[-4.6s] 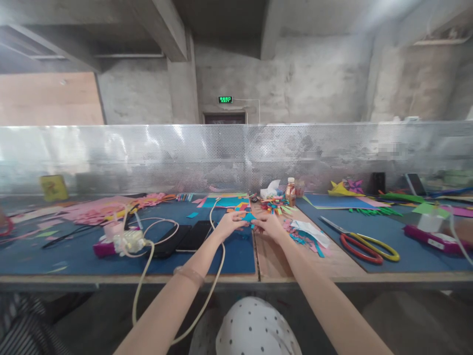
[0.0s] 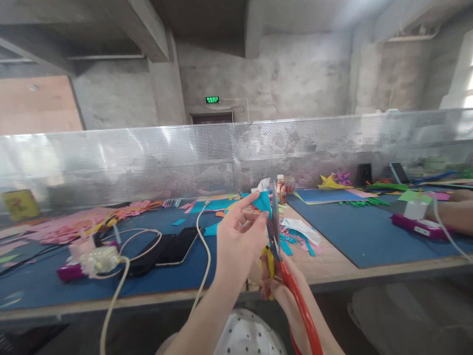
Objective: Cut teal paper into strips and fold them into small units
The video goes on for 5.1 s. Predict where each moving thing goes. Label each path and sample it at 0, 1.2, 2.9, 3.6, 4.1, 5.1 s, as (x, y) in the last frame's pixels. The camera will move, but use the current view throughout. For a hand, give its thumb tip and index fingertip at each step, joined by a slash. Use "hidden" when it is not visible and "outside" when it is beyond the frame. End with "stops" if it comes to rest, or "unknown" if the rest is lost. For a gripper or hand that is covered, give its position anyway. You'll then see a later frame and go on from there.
red and yellow scissors: (278, 258) (277, 260) (270, 246) (280, 241) (275, 258) (271, 261)
teal paper piece: (262, 202) (262, 204) (254, 196) (243, 210) (249, 219) (254, 221)
left hand: (265, 214)/(257, 194) (267, 216)/(257, 195) (258, 201)/(252, 188) (239, 205)/(240, 202) (247, 204)/(247, 209) (252, 207)/(249, 212)
right hand: (262, 279)/(261, 262) (263, 282)/(263, 262) (258, 235)/(264, 252) (275, 229)/(267, 250) (265, 258)/(261, 266) (261, 263)/(260, 277)

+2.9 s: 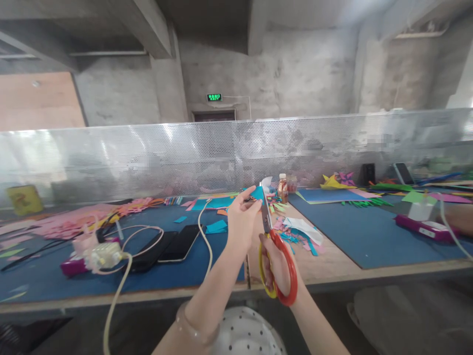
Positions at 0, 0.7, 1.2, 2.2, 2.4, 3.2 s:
red and yellow scissors: (272, 245) (282, 240) (276, 258) (272, 261) stops
teal paper piece: (257, 194) (245, 208) (252, 218) (257, 220) stops
left hand: (261, 200)/(255, 186) (242, 204)/(243, 201) (250, 203)/(250, 208) (256, 205)/(253, 211) stops
right hand: (261, 234)/(266, 251) (277, 228)/(270, 249) (268, 257)/(264, 264) (264, 262)/(263, 276) (264, 261)/(262, 276) (262, 260)/(266, 278)

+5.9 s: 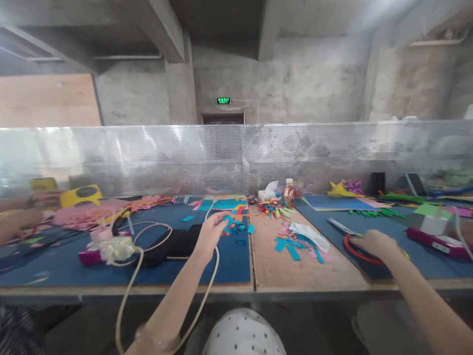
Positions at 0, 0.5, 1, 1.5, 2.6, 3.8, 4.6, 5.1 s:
teal paper piece: (229, 221) (236, 214) (237, 215) (240, 216) (250, 231) stops
left hand: (229, 218)/(230, 213) (237, 218)/(237, 206) (238, 213)/(238, 209) (241, 214)/(244, 216) unknown
right hand: (350, 237)/(363, 242) (317, 221)/(320, 228) (242, 213)/(242, 215) (244, 216)/(245, 216) (254, 215)/(256, 215) (253, 218)/(255, 218) (257, 216)/(259, 215) (258, 214)/(260, 214)

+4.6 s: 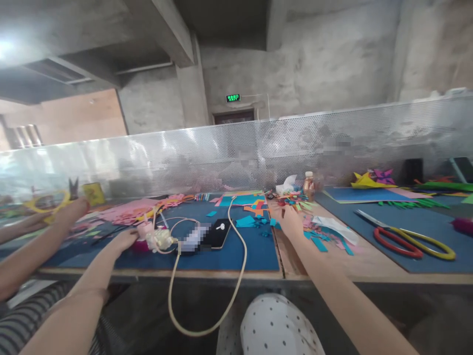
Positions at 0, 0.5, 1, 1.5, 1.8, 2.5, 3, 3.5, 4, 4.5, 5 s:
white earbud charging case: hidden hidden (153, 189) (227, 205) (220, 202) (225, 210) (234, 214) (239, 223) (248, 231) (250, 233) (246, 224)
white wireless earbud: (220, 227) (220, 227) (220, 227) (220, 227) (220, 227) (232, 204) (241, 201) (238, 210) (243, 214) (247, 218) hidden
right hand: (279, 210)/(281, 209) (279, 209)/(281, 209) (271, 207)/(268, 207) (228, 203)/(228, 204) (228, 204)/(228, 204) (234, 205)/(231, 202) (242, 205)/(233, 197) (242, 213)/(233, 203) (248, 210)/(240, 211) (254, 213)/(243, 215) (256, 212)/(244, 211)

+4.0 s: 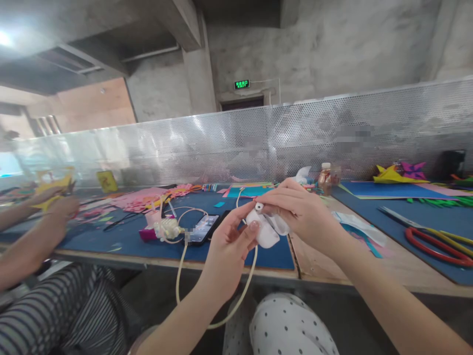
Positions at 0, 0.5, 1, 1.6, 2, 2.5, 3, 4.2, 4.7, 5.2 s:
white earbud charging case: (265, 228) (268, 230) (261, 220) (241, 198) (211, 206) (216, 205) (216, 205) (222, 203) stops
left hand: (258, 222)/(256, 204) (265, 227)/(259, 209) (259, 218)/(255, 202) (241, 197)/(240, 189) (212, 202)/(208, 199) (217, 205)/(214, 202) stops
right hand: (266, 204)/(256, 204) (273, 207)/(260, 209) (273, 206)/(259, 204) (264, 199)/(258, 195) (292, 208)/(292, 207) (291, 215)/(290, 211) (291, 214)/(292, 210) unknown

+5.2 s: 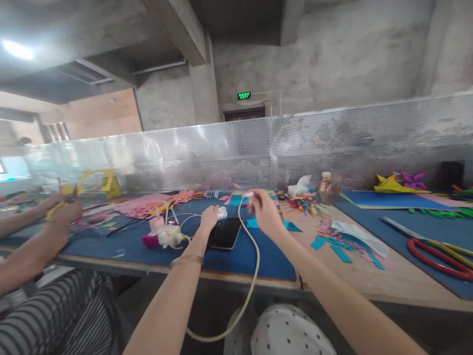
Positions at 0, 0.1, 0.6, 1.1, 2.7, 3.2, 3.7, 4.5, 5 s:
white earbud charging case: (224, 211) (224, 211) (226, 211) (227, 211) hidden hidden hidden (241, 198) (242, 196)
white wireless earbud: (249, 195) (231, 201) (230, 208) hidden hidden hidden hidden hidden hidden
cream charging cable: (251, 290) (251, 290) (251, 290) (251, 290) (251, 290) (249, 273) (257, 276) (271, 281) (271, 282)
right hand: (257, 197)/(250, 193) (230, 202)/(228, 201) (229, 207)/(228, 206) (231, 208)/(231, 201) (248, 215)/(249, 212) (251, 190)/(249, 191) unknown

